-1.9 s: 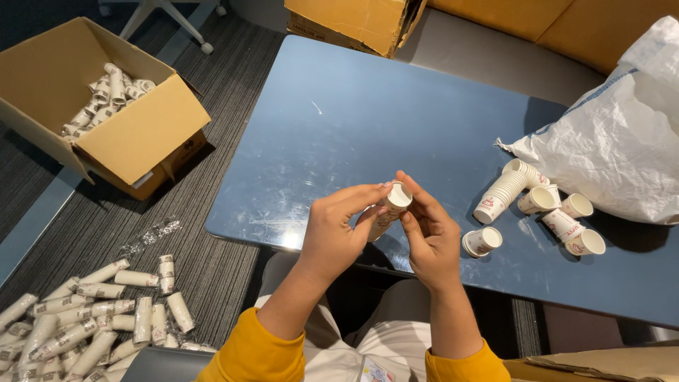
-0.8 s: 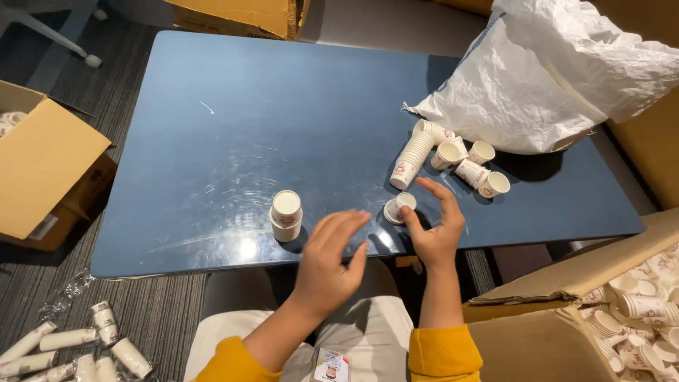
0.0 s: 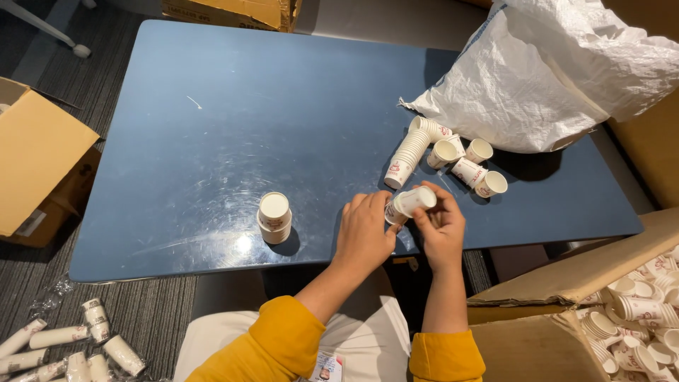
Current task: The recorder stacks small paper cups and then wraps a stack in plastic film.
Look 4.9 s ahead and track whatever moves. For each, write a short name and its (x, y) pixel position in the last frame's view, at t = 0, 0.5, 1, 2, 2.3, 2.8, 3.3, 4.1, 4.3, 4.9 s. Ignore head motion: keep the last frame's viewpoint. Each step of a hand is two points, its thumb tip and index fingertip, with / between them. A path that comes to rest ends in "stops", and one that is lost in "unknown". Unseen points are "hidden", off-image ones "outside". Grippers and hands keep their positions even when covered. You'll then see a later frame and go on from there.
small white paper cup: (418, 201) (443, 211) (318, 208) (275, 218) (275, 218) (266, 214) (266, 214) (266, 214) (266, 214) hidden
small white paper cup: (396, 211) (403, 214) (403, 214) (403, 214) (403, 214) (403, 214) (403, 211) (407, 222) (347, 223) (260, 212)
left hand: (398, 228)/(388, 198) (407, 233)/(403, 213) (295, 229)/(300, 194) (250, 232)/(266, 205) (249, 237)/(266, 207) (355, 250)/(355, 221) (394, 232)/(385, 195) (384, 249)/(391, 215) (321, 248)/(339, 205) (239, 223)/(250, 195)
right hand: (407, 212)/(416, 188) (443, 219)/(463, 196) (340, 214)/(343, 186) (290, 228)/(288, 202) (289, 227)/(286, 202) (393, 215)/(409, 187) (398, 221)/(408, 195) (411, 235)/(424, 202) (353, 239)/(364, 197) (278, 220)/(275, 183)

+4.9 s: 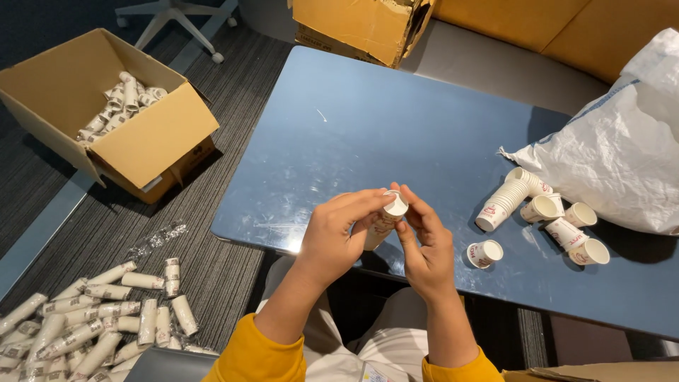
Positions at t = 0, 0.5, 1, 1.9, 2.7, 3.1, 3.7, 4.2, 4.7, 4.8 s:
small white paper cup: (485, 254) (485, 254) (485, 254) (488, 244) (476, 238) (408, 206) (396, 213) (393, 216) (388, 210) (392, 210)
left hand: (369, 215)/(389, 193) (363, 225)/(385, 205) (361, 232)/(379, 200) (477, 262)/(486, 228) (458, 260)/(470, 220) (387, 212)/(404, 180) (371, 214)/(400, 185) (376, 227)/(393, 195) (375, 233)/(378, 193) (364, 234)/(357, 184)
right hand: (397, 221)/(402, 189) (387, 232)/(391, 210) (385, 238)/(392, 203) (484, 241)/(494, 236) (494, 239)/(486, 220) (410, 221)/(422, 186) (400, 226)/(410, 197) (396, 233)/(407, 201) (388, 239)/(412, 192) (392, 242)/(428, 194)

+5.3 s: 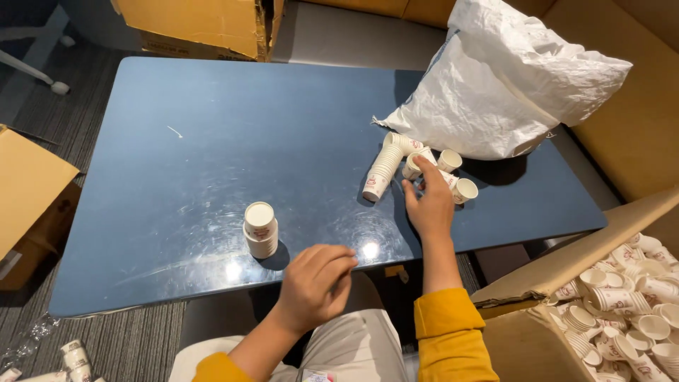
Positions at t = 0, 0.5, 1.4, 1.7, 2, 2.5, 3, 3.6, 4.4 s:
small white paper cup: (414, 167) (395, 189) (378, 204) (377, 204) (369, 201) (385, 223) (288, 199) (252, 216) (262, 225)
left hand: (347, 269)/(349, 261) (394, 220)/(377, 181) (380, 211)/(378, 192) (378, 211)/(378, 191) (373, 210)/(368, 188) (386, 237)/(373, 201) (272, 216)/(271, 200) (230, 230)/(240, 197) (250, 235)/(253, 207)
right hand: (404, 182)/(414, 159) (407, 195)/(404, 190) (405, 189)/(392, 190) (392, 210)/(392, 188) (390, 201)/(407, 184) (415, 219)/(411, 201) (296, 220)/(307, 180) (272, 223)/(276, 196) (277, 235)/(278, 212)

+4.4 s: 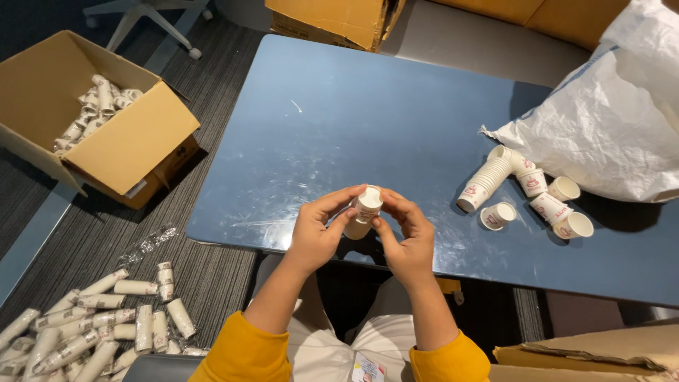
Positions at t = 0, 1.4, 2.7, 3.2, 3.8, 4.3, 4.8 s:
small white paper cup: (498, 215) (404, 199) (369, 191) stops
small white paper cup: (550, 209) (550, 209) (550, 209) (550, 209) (524, 195) (447, 231) (447, 246)
small white paper cup: hidden hidden hidden hidden hidden (456, 252) (507, 229)
left hand: (353, 212)/(363, 187) (380, 219)/(403, 186) (341, 222)/(339, 180) (415, 278)/(424, 270) (436, 271)/(444, 259) (452, 244)/(448, 217) (440, 249)/(437, 226)
right hand: (374, 218)/(382, 198) (413, 214)/(415, 180) (365, 232)/(388, 185) (521, 215)/(561, 192) (512, 208)/(538, 193) (444, 261)/(461, 229) (493, 236)/(520, 226)

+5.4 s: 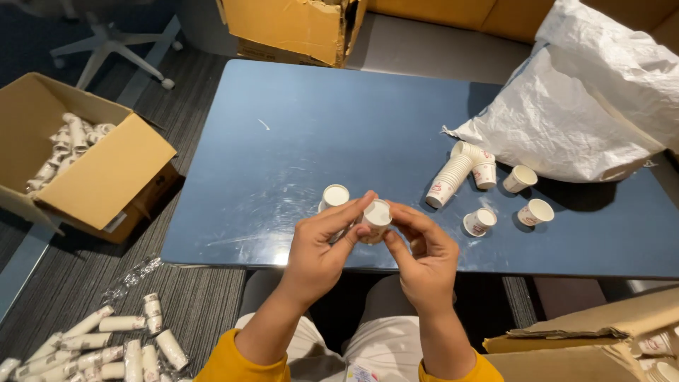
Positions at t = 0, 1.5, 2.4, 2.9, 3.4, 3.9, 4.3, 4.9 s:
tall stack of upside-down paper cups: (332, 205) (332, 205) (332, 205) (332, 205) (332, 205) (334, 219) (333, 210) (321, 205)
small white paper cup: (375, 220) (326, 197) hidden hidden hidden hidden hidden hidden
small white paper cup: (480, 222) (480, 222) (376, 197) (339, 188) (337, 192) (338, 199) (334, 197) (324, 194)
left hand: (367, 229)/(370, 194) (327, 216)/(328, 182) (349, 209)/(354, 180) (319, 198)/(333, 166) (330, 195)/(334, 170) (332, 209)/(331, 187) (326, 219)/(326, 188) (317, 230)/(310, 182)
right hand: (387, 233)/(392, 212) (339, 222)/(345, 186) (370, 215)/(391, 170) (360, 195)/(349, 169) (355, 192)/(348, 171) (346, 212)/(342, 182) (330, 230)/(344, 180) (322, 239)/(340, 189)

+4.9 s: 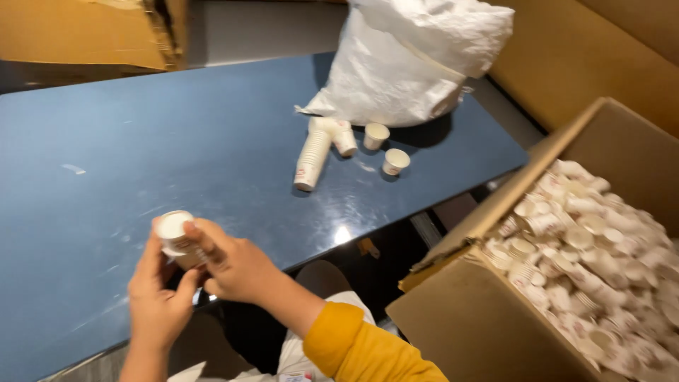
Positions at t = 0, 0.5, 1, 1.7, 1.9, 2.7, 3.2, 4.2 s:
tall stack of upside-down paper cups: (182, 243) (185, 236) (184, 239) (197, 249) (201, 250) (201, 246) (206, 251) (229, 232)
small white paper cup: (176, 231) (167, 225) (183, 223) (196, 237) (202, 238) (199, 233) (207, 234) (236, 217)
white woven sack: (408, 62) (408, 62) (408, 62) (390, 54) (395, 59) (408, 67) (377, 74) (377, 74)
clear plastic film sleeve: hidden hidden hidden hidden hidden hidden outside (150, 162)
left hand: (196, 267)/(163, 221) (203, 261)/(175, 229) (205, 260)/(175, 225) (209, 270)/(182, 238) (212, 270)/(186, 237) (211, 267)/(185, 234) (209, 277)/(186, 242) (133, 144)/(133, 138)
right hand: (206, 275)/(191, 220) (276, 294)/(271, 253) unknown

